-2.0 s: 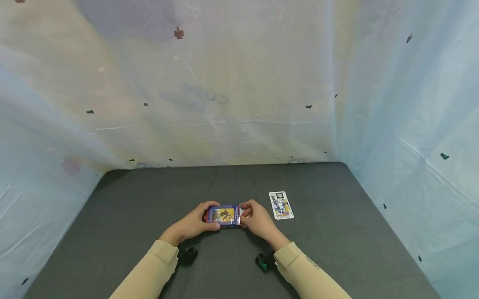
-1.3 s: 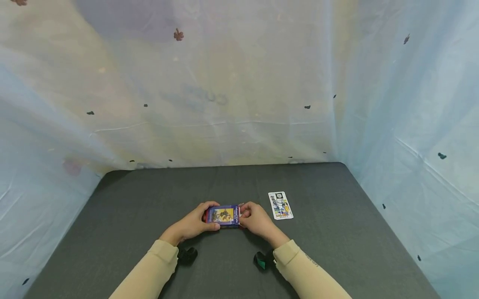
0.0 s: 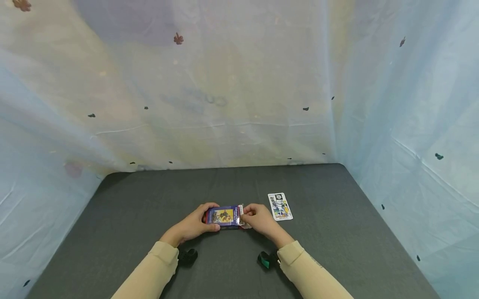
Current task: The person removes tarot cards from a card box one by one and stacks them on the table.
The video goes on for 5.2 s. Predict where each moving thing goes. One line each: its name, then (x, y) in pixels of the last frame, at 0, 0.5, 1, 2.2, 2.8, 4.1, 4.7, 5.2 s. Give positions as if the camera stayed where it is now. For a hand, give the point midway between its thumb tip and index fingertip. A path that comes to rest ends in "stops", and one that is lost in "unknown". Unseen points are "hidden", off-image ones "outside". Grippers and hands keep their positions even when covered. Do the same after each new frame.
yellow, red and green tarot card: (241, 214) (244, 214) (245, 215) (251, 219) (254, 217) (284, 202) stops
right hand: (238, 218) (245, 214) (247, 208) (250, 213) (255, 214) (287, 200) (283, 199) (283, 200)

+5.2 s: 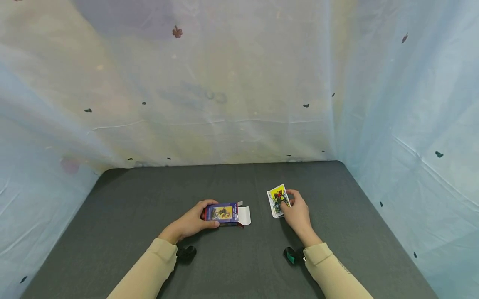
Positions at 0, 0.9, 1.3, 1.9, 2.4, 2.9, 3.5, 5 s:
right hand: (283, 198) (283, 201) (283, 205) (284, 207) (284, 209) (283, 208) (276, 202) (236, 218)

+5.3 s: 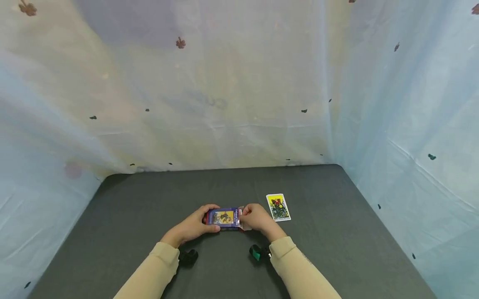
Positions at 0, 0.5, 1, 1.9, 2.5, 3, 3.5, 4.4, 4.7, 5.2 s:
tarot card with yellow-robed figure: (241, 215) (243, 217) (243, 216) (247, 216) (248, 217) (250, 219) (251, 220) (261, 213) (272, 202) (279, 202)
right hand: (238, 220) (241, 216) (242, 215) (250, 212) (249, 210) (251, 214) (254, 216) (267, 211) (279, 204) (285, 204)

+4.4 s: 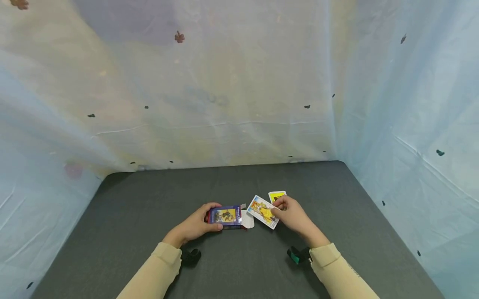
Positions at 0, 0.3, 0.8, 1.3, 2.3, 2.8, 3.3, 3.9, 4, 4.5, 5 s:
tarot card with yellow-robed figure: (263, 212) (274, 200) (282, 200) stops
right hand: (270, 209) (281, 202) (288, 202) (287, 203) (288, 209) (289, 210) (288, 204) (281, 201) stops

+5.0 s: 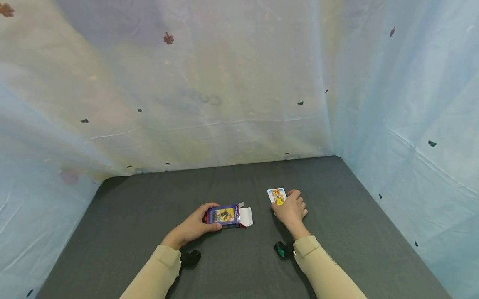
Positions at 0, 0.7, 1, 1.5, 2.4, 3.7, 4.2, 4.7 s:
right hand: (279, 198) (265, 194) (252, 202) (243, 210) (238, 216) (242, 213) (247, 209) (248, 207)

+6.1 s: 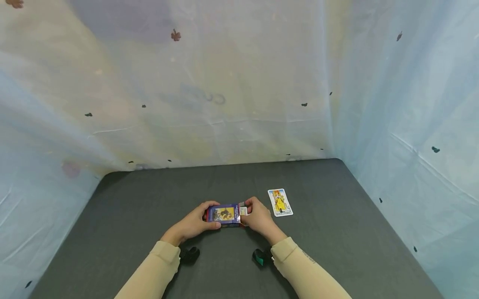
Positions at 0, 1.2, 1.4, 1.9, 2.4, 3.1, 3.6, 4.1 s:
blue tarot card with standing figure: (243, 212) (248, 211) (249, 211) (250, 215) (252, 219) (257, 219) (279, 199) (280, 199)
right hand: (240, 213) (245, 206) (247, 206) (248, 209) (253, 214) (258, 214) (282, 197) (284, 197)

